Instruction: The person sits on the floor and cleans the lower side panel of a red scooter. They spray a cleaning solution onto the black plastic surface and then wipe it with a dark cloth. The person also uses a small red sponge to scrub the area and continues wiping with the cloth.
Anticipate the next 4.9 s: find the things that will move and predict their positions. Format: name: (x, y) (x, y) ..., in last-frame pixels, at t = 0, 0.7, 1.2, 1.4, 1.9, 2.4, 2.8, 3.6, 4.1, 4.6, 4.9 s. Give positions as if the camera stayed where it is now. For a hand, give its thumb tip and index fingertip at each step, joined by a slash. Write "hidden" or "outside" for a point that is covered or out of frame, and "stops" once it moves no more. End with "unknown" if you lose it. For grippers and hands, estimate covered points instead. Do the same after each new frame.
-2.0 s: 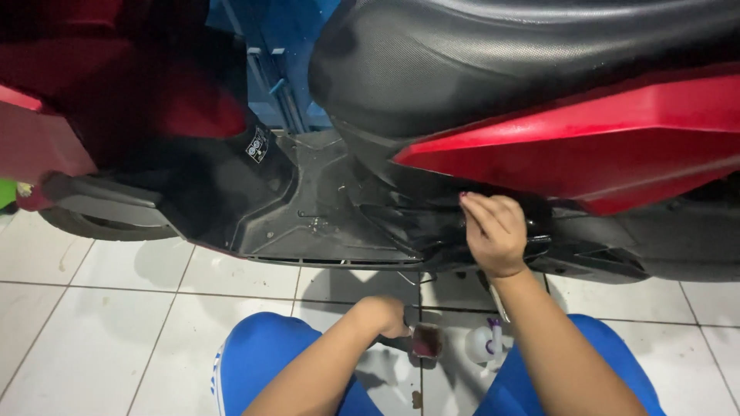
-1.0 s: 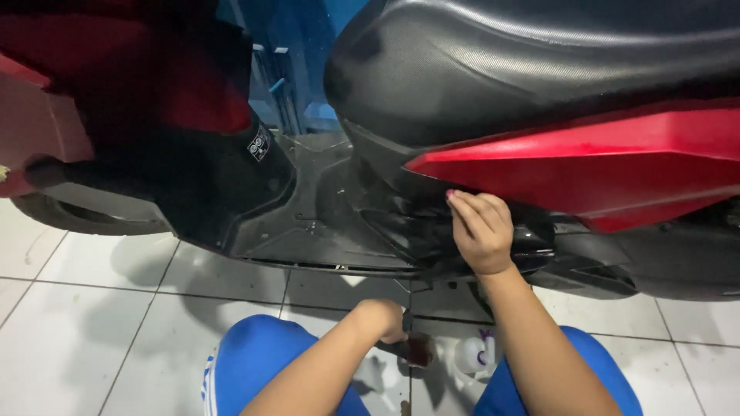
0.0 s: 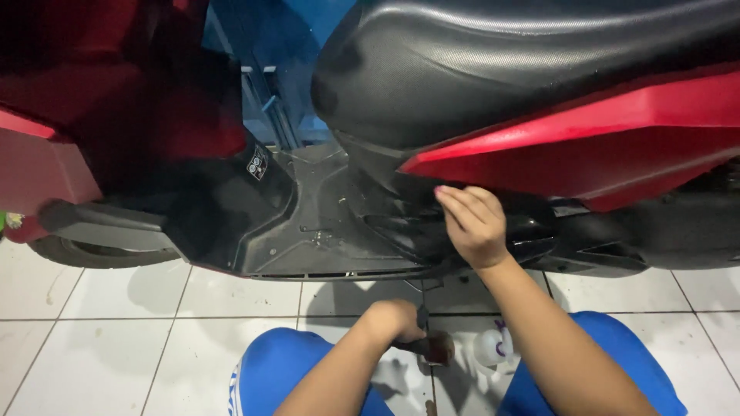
small red sponge: (438, 190) (434, 187) (406, 183) (419, 185) (392, 189) (388, 184) (399, 188) (439, 223) (416, 210) (440, 203) (461, 210)
dark grey cloth: (415, 340) (419, 337) (420, 339) (421, 335) (420, 334) (420, 333) (420, 330) (438, 288) (440, 278) (472, 265) (490, 279)
left hand: (426, 336)/(408, 325) (428, 335)/(412, 326) (428, 338)/(413, 324) (429, 335)/(413, 322) (424, 335)/(413, 326) (429, 337)/(414, 326) (434, 334)/(416, 322) (446, 229)/(442, 217) (425, 218)/(412, 202) (436, 211)/(438, 196) (459, 216)/(463, 207)
right hand: (445, 196)/(439, 193) (436, 191)/(433, 190) (410, 184)/(404, 185) (421, 187)/(418, 188) (401, 191)/(393, 191) (399, 182)/(386, 186) (405, 194)/(395, 192) (442, 239)/(446, 213) (437, 273)/(431, 248) (472, 266)/(465, 243) (482, 272)/(475, 253)

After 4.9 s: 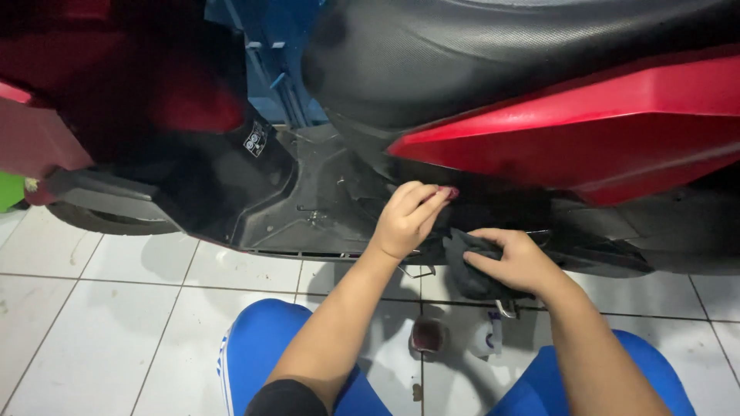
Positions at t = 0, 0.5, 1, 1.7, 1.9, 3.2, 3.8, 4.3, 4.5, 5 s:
small red sponge: (449, 193) (445, 179) (438, 185) (460, 178) (482, 188) (505, 192) (521, 197) (542, 190) (543, 192) (542, 200)
dark grey cloth: (474, 266) (484, 271) (484, 270) (484, 271) (484, 274) (493, 279) (500, 283) (505, 287) stops
left hand: (446, 200)/(450, 190) (443, 187)/(447, 176) (433, 191)/(435, 181) (458, 189)/(459, 175) (478, 195)/(482, 183) (497, 198)/(508, 191) (511, 206)/(519, 196) (535, 196)/(542, 191) (532, 199)/(538, 193) (535, 206)/(539, 201)
right hand: (467, 259)/(463, 239) (471, 265)/(464, 250) (473, 261)/(465, 245) (471, 263)/(464, 248) (473, 264)/(464, 251) (475, 261)/(467, 249) (481, 265)/(475, 253) stops

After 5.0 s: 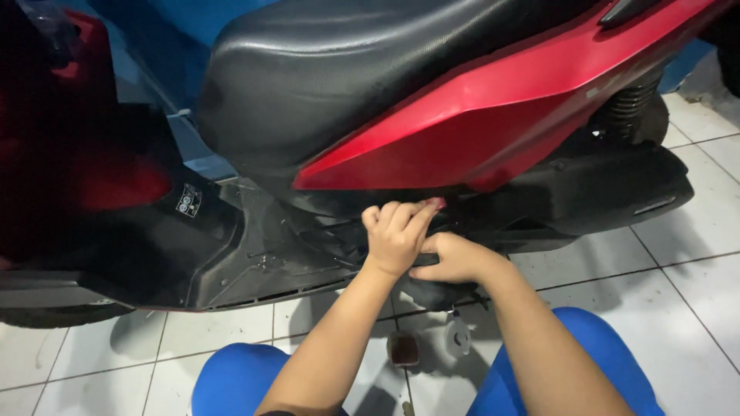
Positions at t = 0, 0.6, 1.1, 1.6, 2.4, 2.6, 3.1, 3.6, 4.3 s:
small red sponge: (437, 203) (473, 197) (446, 204) (408, 221) (385, 229) (378, 227) (370, 234) (372, 230) (356, 236)
dark grey cloth: (436, 288) (453, 313) stops
left hand: (432, 210)/(435, 204) (467, 201)/(467, 204) (444, 214)/(442, 209) (407, 228)/(403, 218) (386, 236)/(383, 225) (378, 234)/(374, 224) (370, 241)/(366, 229) (375, 236)/(370, 226) (356, 242)/(353, 231)
right hand: (409, 276)/(405, 264) (410, 308)/(437, 290) (424, 307)/(434, 290) (424, 303)/(434, 298) (417, 301)/(428, 295) stops

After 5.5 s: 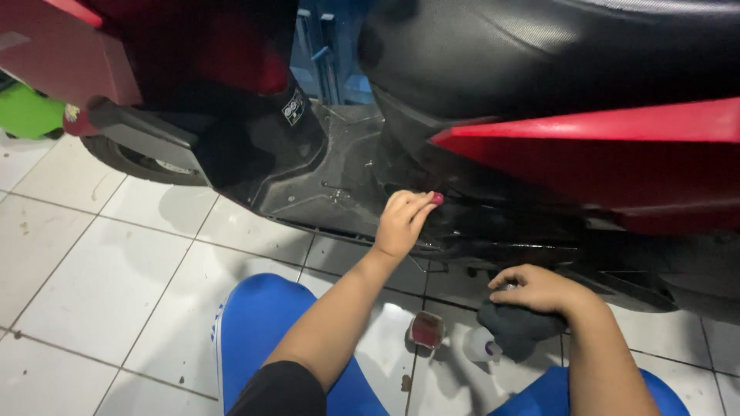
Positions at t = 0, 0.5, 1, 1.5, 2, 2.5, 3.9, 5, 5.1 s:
small red sponge: (436, 199) (438, 213) (449, 320) hidden hidden hidden hidden hidden hidden
left hand: (434, 206)/(434, 194) (435, 218)/(435, 205) (451, 321)/(447, 318) (445, 334)/(441, 333) (430, 334)/(428, 332) (415, 341)/(423, 344) (429, 348)/(417, 348) (417, 351)/(426, 346) (414, 353)/(422, 353)

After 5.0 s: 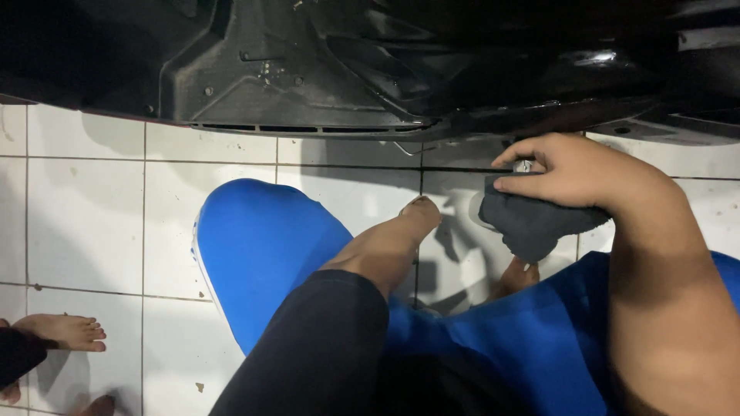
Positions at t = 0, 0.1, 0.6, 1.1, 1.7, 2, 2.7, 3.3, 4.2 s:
small red sponge: hidden hidden hidden hidden hidden (450, 195) (437, 22) (422, 23) (394, 11)
left hand: (420, 227)/(430, 219) (418, 229)/(427, 226) (417, 218)/(417, 225) (425, 219)/(425, 222) (433, 215)/(444, 204) (461, 215)/(464, 188) (459, 31)/outside (439, 36)/(430, 11) (412, 10)/outside
right hand: (498, 186)/(493, 169) (499, 187)/(493, 169) (501, 187)/(495, 168) (499, 186)/(495, 168) (496, 187)/(492, 171) (494, 185)/(491, 171) (487, 184)/(496, 167) (487, 182)/(491, 165) (480, 184)/(488, 164)

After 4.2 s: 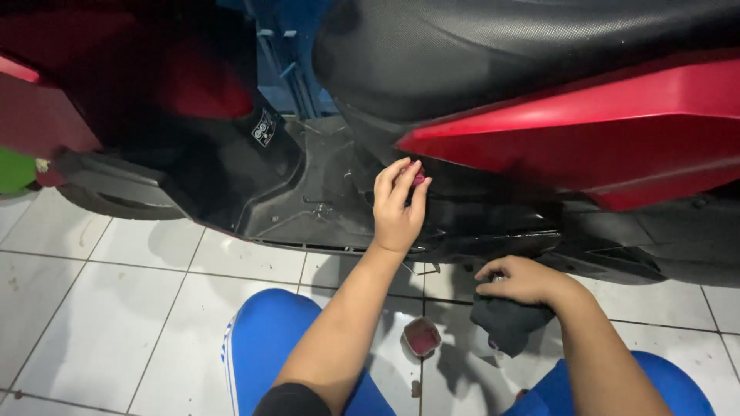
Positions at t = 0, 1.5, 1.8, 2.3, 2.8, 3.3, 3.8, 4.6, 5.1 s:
small red sponge: (417, 178) (407, 171) (400, 170) (383, 164) (380, 158) (365, 148) (358, 135) (352, 138) (335, 116)
dark grey cloth: (509, 320) hidden hidden (348, 227) (337, 238) (338, 243) (341, 243) stops
left hand: (426, 179)/(419, 162) (416, 183)/(398, 165) (411, 204)/(410, 204) (361, 212)/(346, 213) (351, 225)/(330, 219) (352, 232)/(329, 222) (354, 233)/(331, 224) (358, 235)/(335, 226) (361, 237)/(339, 229)
right hand: (473, 290)/(478, 280) (418, 190)/(402, 162) (401, 177)/(398, 156) (389, 171)/(378, 156) (384, 167)/(374, 160) (373, 160)/(365, 147) (360, 147)/(357, 134) (356, 145)/(354, 139) (341, 128)/(335, 116)

